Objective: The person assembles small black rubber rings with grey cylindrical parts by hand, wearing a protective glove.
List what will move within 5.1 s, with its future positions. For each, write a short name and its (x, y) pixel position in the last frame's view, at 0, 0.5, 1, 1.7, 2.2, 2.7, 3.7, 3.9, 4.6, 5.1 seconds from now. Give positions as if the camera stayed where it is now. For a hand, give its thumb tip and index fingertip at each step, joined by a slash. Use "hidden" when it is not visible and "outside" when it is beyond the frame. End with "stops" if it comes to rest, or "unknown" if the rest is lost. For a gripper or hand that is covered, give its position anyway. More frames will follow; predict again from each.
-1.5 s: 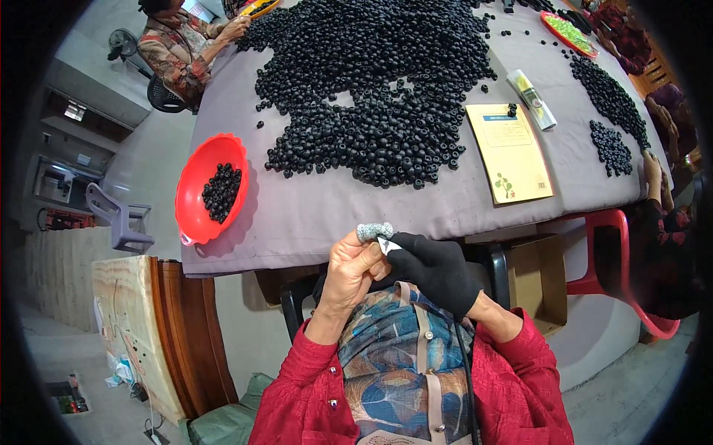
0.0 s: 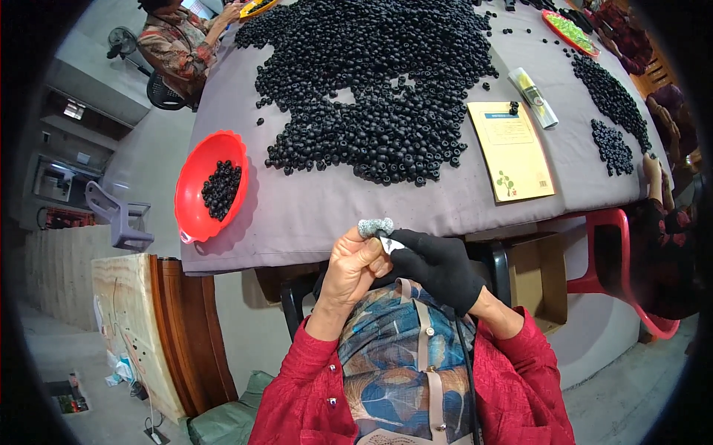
small white-handled trimming knife: (390, 244) (391, 236) (413, 224) (406, 226) (405, 226) (402, 227) (396, 243) stops
small black rubber ring: hidden hidden hidden hidden hidden (367, 208) (379, 231) stops
left hand: (376, 239)/(385, 227) (376, 238)/(384, 227) (259, 197)/(258, 188) (281, 174)/(281, 171) (331, 161)/(317, 159) (363, 214)/(364, 199) (376, 237)/(384, 229) stops
right hand: (398, 258)/(393, 236) (398, 252)/(393, 233) (417, 230)/(413, 221) (410, 233)/(407, 222) (409, 233)/(406, 222) (407, 239)/(405, 225) (405, 252)/(396, 239) stops

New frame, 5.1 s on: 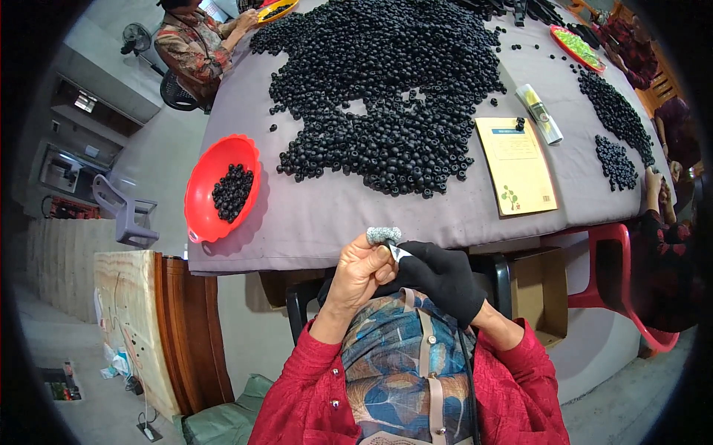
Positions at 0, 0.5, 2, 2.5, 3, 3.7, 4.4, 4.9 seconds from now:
small white-handled trimming knife: (398, 253) (396, 253) (395, 251) (395, 256) (397, 253) (395, 250) (418, 233) (415, 234)
right hand: (407, 265)/(401, 250) (405, 264)/(398, 252) (404, 262)/(397, 249) (404, 268)/(399, 249) (405, 266)/(399, 249) (403, 264)/(399, 249) (413, 246)/(408, 236) (396, 266)/(393, 245)

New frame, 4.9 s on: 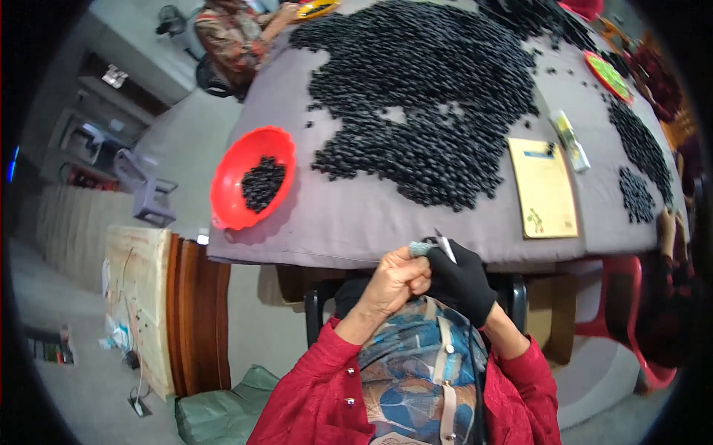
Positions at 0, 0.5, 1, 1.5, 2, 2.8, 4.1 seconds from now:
small white-handled trimming knife: (444, 246) (445, 249) (447, 251) (447, 251) (433, 269) stops
small black rubber ring: hidden hidden hidden (392, 203) (420, 251) stops
left hand: (425, 259)/(428, 258) (258, 174)/(248, 169) (392, 185)/(381, 177) (395, 204)/(398, 202) (414, 257)/(421, 245) stops
right hand: (423, 275)/(423, 254) (435, 258)/(429, 254) (435, 260)/(432, 255) (433, 268)/(432, 252) (430, 283)/(433, 258) stops

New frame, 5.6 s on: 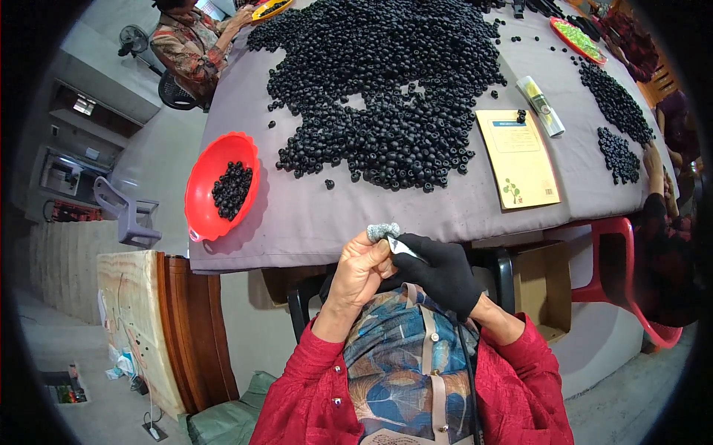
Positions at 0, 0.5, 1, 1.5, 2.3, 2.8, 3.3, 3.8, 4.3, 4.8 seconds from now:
small white-handled trimming knife: (399, 247) (398, 244) (397, 243) (399, 244) (404, 243) (418, 231) stops
small black rubber ring: (330, 184) (330, 184) (330, 184) (330, 184) (330, 184) (330, 184) (330, 184) (330, 184) (332, 182) (383, 232)
left hand: (385, 240)/(392, 231) (384, 239)/(391, 230) (386, 239)/(393, 229) (382, 239)/(390, 227) (387, 242)/(393, 233) (405, 251)/(409, 243) (383, 238)/(387, 233) (235, 196)/(227, 189) (337, 188)/(335, 179) (381, 231)/(387, 225)
right hand: (401, 260)/(398, 241) (401, 258)/(397, 239) (399, 256)/(397, 237) (402, 259)/(398, 239) (405, 257)/(401, 238) (405, 263)/(395, 239) (403, 242)/(394, 235) (403, 245)/(396, 240) (405, 244)/(399, 242) (407, 241)/(401, 237)

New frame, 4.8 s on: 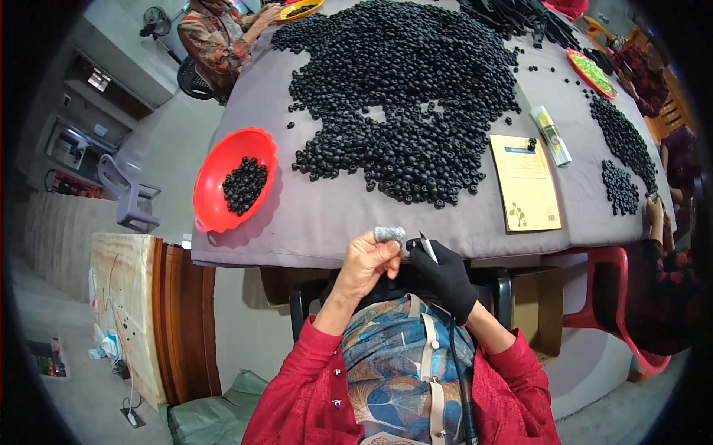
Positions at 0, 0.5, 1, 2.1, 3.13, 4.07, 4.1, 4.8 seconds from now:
small white-handled trimming knife: (428, 247) (431, 246) (418, 253) (409, 260) (407, 258) stops
left hand: (393, 241)/(399, 236) (412, 255)/(417, 259) (399, 250)/(407, 241) (397, 252)/(407, 246) (396, 252)/(407, 247) (397, 251)/(406, 242) stops
right hand: (417, 253)/(411, 249) (412, 262)/(410, 254) (428, 261)/(420, 247) (417, 272)/(412, 256) (414, 270)/(409, 252) stops

